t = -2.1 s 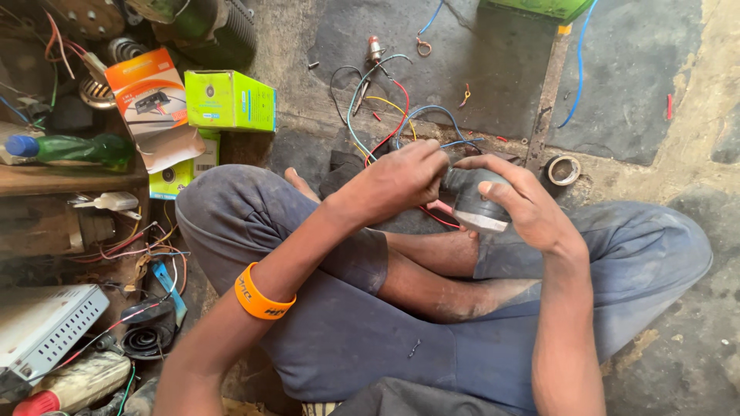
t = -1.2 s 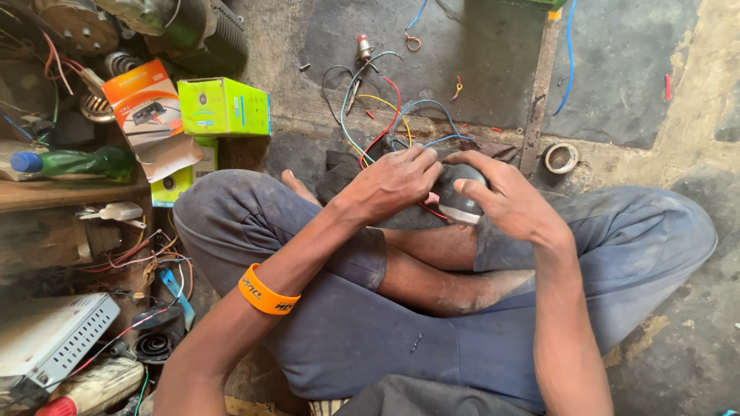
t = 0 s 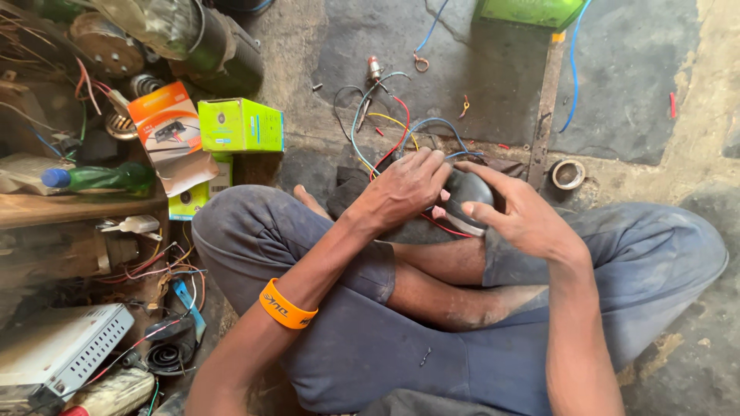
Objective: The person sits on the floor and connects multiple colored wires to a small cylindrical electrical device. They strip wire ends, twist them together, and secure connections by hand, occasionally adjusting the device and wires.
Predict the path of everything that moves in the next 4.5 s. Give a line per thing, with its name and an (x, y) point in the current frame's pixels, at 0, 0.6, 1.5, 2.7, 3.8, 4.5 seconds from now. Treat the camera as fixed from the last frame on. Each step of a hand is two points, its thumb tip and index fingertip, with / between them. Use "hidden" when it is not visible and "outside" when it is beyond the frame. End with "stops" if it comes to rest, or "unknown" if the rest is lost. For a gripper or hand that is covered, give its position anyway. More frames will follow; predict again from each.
dark gray cylindrical electrical device with attached cable: (468, 199) (494, 188) (504, 204) (488, 194) (475, 186) (579, 154)
left hand: (445, 197)/(438, 176) (446, 176)/(447, 165) (441, 167)/(437, 165) (380, 92)/(396, 105) (394, 70)/(423, 115) (302, 69)/(333, 99)
right hand: (465, 209)/(460, 167) (505, 202)/(472, 160) (505, 231)/(487, 187) (476, 212)/(469, 182) (458, 200)/(456, 175) (597, 151)/(600, 119)

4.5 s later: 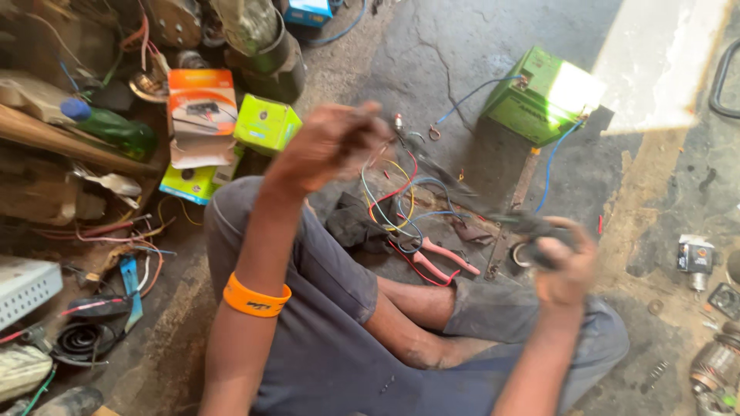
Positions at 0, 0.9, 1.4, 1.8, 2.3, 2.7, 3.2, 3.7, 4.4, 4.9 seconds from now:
dark gray cylindrical electrical device with attached cable: (546, 240) (528, 232) (468, 233) (517, 241) (473, 241) (526, 241) (461, 228) (453, 226) (464, 221) (470, 217)
left hand: (365, 109)/(378, 140) (463, 259)/(470, 259) (445, 195)/(445, 188) (413, 173)/(406, 171) (347, 94)/(355, 91) (396, 139)/(403, 143) (434, 212)/(436, 202) (453, 185)/(448, 194) (467, 222)/(464, 224) (466, 203)/(473, 203)
right hand: (549, 245)/(555, 222) (536, 230)/(537, 210) (456, 240)/(455, 221) (523, 258)/(531, 233) (464, 256)/(466, 240) (534, 230)/(529, 219) (465, 229)/(496, 188) (470, 213)/(468, 201) (477, 215)/(477, 198) (476, 212)/(476, 202)

